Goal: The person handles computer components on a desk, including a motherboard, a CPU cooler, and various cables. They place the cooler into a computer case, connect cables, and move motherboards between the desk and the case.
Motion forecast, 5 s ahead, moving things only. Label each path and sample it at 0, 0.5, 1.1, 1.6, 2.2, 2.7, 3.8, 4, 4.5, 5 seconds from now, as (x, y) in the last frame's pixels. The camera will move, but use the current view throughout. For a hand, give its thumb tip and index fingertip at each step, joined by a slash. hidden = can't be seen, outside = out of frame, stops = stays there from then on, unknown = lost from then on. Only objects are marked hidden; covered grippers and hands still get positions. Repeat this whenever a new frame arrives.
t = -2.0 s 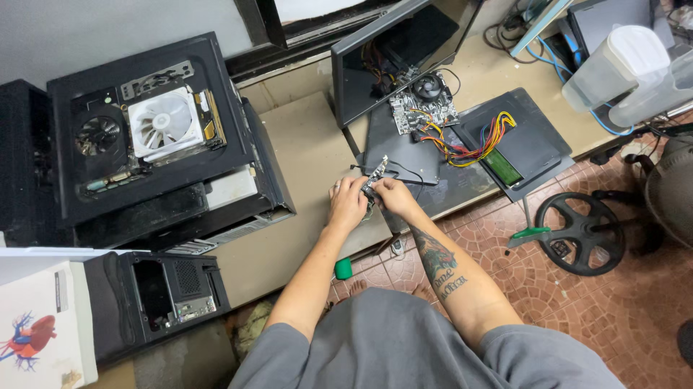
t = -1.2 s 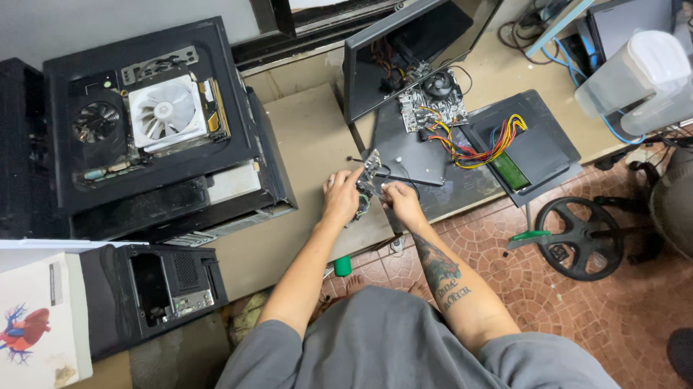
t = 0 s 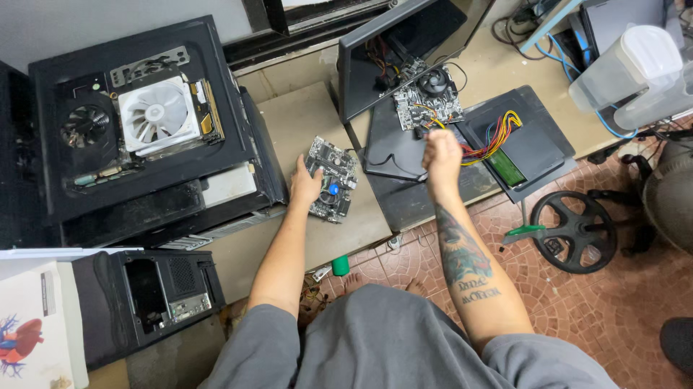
black data cable: (392, 163) (411, 162) (430, 126) (436, 167) (391, 154) (401, 152) (392, 154) stops
dark grey power supply with green label: (524, 149) (524, 149) (524, 149) (524, 149) (524, 149) (524, 149) (548, 144) (537, 135) stops
bundle of yellow, red and black power cables: (483, 149) (483, 149) (483, 149) (483, 149) (490, 140) (493, 143) (495, 141) (495, 139) (508, 145) (488, 169)
left hand: (321, 170)/(299, 154) (384, 179)/(385, 154) (409, 121)/(413, 120) (441, 184)/(439, 179) (397, 166)/(390, 160) (411, 157)/(390, 139) (498, 144)/(499, 132) (496, 136)/(491, 125) (458, 156)/(445, 147) (418, 167)/(410, 163)
right hand: (434, 133)/(430, 140) (448, 115)/(439, 122) (466, 126)/(462, 140) (483, 132)/(472, 140) (454, 167)/(457, 142) (461, 164)/(459, 149) (531, 170)/(543, 146) (484, 176)/(498, 146) (499, 144)/(492, 145) (466, 173)/(471, 174)

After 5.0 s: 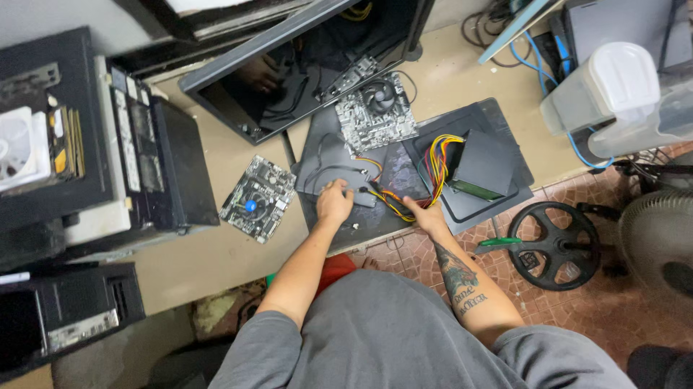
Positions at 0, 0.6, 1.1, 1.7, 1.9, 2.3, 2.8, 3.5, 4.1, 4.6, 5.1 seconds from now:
small motherboard with blue-centred cooler: (258, 199) (258, 199) (258, 199) (202, 219) (182, 235) (213, 223) (157, 269) stops
white case fan: (19, 148) (19, 148) (19, 148) (19, 148) (19, 148) (19, 148) outside outside (58, 158) (107, 129) (18, 132)
black data cable: (330, 170) (330, 170) (303, 184) (243, 211) (231, 206) (205, 208) stops
bundle of yellow, red and black power cables: (428, 198) (412, 209) stops
left hand: (351, 190)/(345, 185) (324, 207)/(317, 198) (297, 229)/(294, 207) (234, 251)/(215, 214) (195, 242)/(172, 211) (129, 225)/(89, 200) outside outside outside outside/(41, 168) outside
right hand: (405, 199)/(416, 198) (347, 227)/(354, 226) (300, 226)/(299, 222) (262, 229)/(259, 220) (268, 215)/(268, 205) (222, 209)/(233, 184) outside outside outside (30, 173)/(33, 164) outside

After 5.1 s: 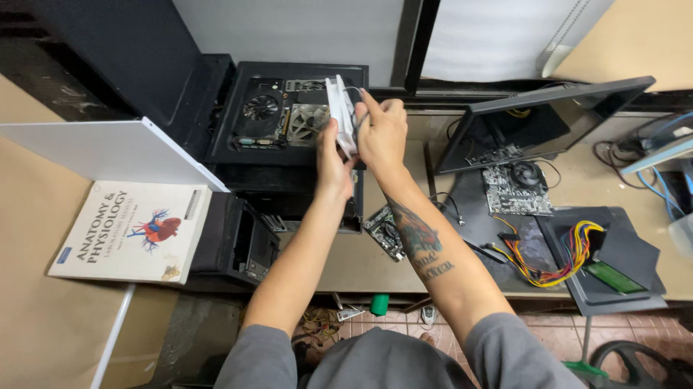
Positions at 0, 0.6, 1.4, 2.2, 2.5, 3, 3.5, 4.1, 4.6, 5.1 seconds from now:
white case fan: (342, 117) (306, 96) (302, 95) (320, 111) (317, 113) (317, 113) (323, 113) (299, 82) (320, 109) (291, 63)
left hand: (329, 124)/(335, 120) (323, 105)/(283, 92) (315, 100)/(272, 90) (344, 131)/(306, 99) (342, 131)/(299, 101) (339, 129)/(291, 94) (345, 135)/(297, 90) (321, 106)/(261, 75) (343, 126)/(295, 87) (305, 82)/(246, 45)
right hand: (363, 109)/(363, 93) (331, 115)/(329, 110) (339, 142)/(331, 133) (357, 132)/(353, 122) (346, 129)/(341, 111) (360, 124)/(359, 97) (355, 136)/(356, 115) (350, 152)/(355, 91) (351, 155)/(346, 100) (329, 109)/(335, 62)

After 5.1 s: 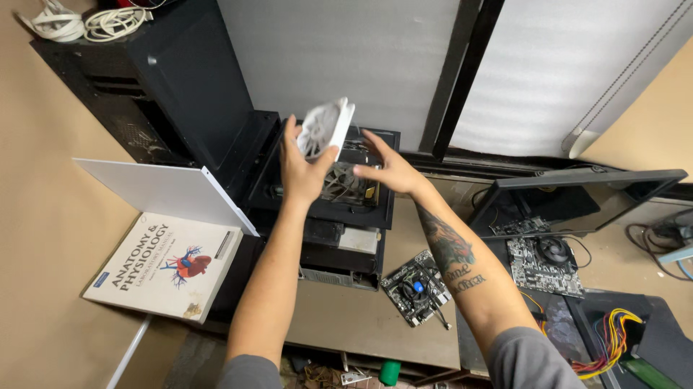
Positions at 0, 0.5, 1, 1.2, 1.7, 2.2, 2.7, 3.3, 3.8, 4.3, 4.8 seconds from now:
white case fan: (325, 130) (386, 174) (505, 325) (526, 377) outside outside outside outside outside outside outside
left hand: (336, 149)/(289, 115) (374, 211)/(374, 167) (482, 300)/(486, 269) (553, 360)/(565, 341) outside outside outside outside outside (575, 372)/(573, 388) (578, 368)/(584, 364)
right hand: (356, 172)/(364, 130) (395, 193)/(413, 164) (517, 302)/(514, 305) (557, 361)/(559, 356) outside outside outside outside outside outside/(593, 378) outside/(583, 379)

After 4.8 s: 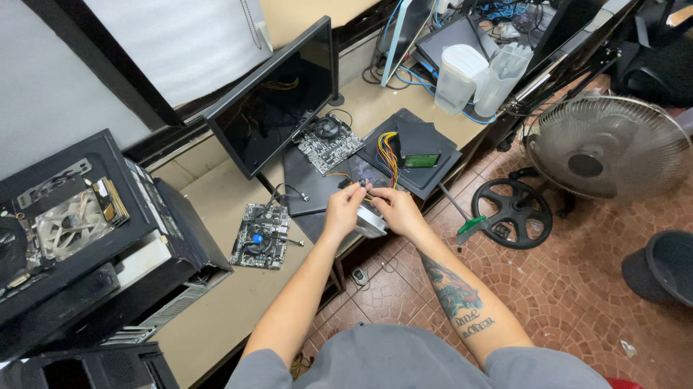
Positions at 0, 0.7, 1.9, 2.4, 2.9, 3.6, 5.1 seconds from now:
white case fan: (369, 221) (377, 233) (363, 226) (383, 220) (390, 210) (369, 197) (269, 180)
left hand: (363, 190)/(368, 184) (378, 214)/(382, 211) (358, 193)/(362, 192) (364, 208)/(350, 207) (383, 207)/(377, 194) (361, 190)/(354, 191) (268, 185)/(257, 176)
right hand: (374, 202)/(373, 194) (380, 205)/(374, 188) (382, 202)/(378, 194) (388, 196)/(385, 188) (413, 194)/(411, 186) (397, 221)/(391, 217) (268, 164)/(267, 154)

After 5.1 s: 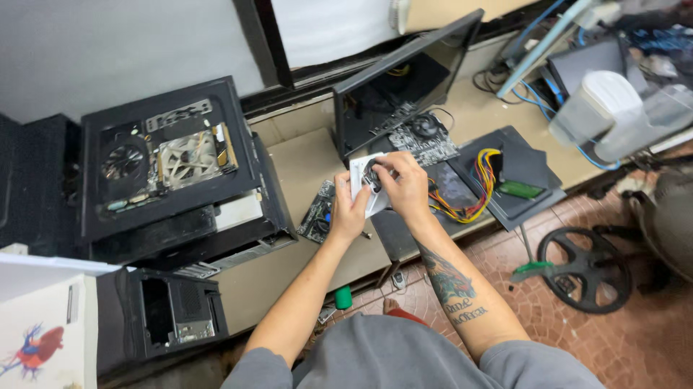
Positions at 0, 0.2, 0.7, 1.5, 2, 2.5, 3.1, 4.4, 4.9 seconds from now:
small motherboard with blue-centred cooler: (319, 213) (319, 213) (319, 213) (319, 213) (319, 213) (319, 213) (319, 213) (341, 203) (341, 209)
white case fan: (370, 184) (346, 164) (252, 156) (204, 143) (209, 144) (216, 141) (206, 143) (189, 165) (189, 165)
left hand: (367, 187)/(358, 175) (351, 171)/(335, 160) (276, 162)/(246, 151) (195, 165)/(202, 146) (213, 167)/(204, 157) (210, 170)/(188, 139) (190, 175)/(163, 152) (354, 220)/(353, 209) (348, 221)/(344, 210)
right hand: (376, 167)/(378, 157) (360, 153)/(353, 141) (277, 147)/(260, 129) (221, 131)/(217, 131) (213, 141)/(214, 129) (211, 142)/(216, 131) (214, 158)/(211, 140) (371, 226)/(370, 219) (365, 223)/(366, 220)

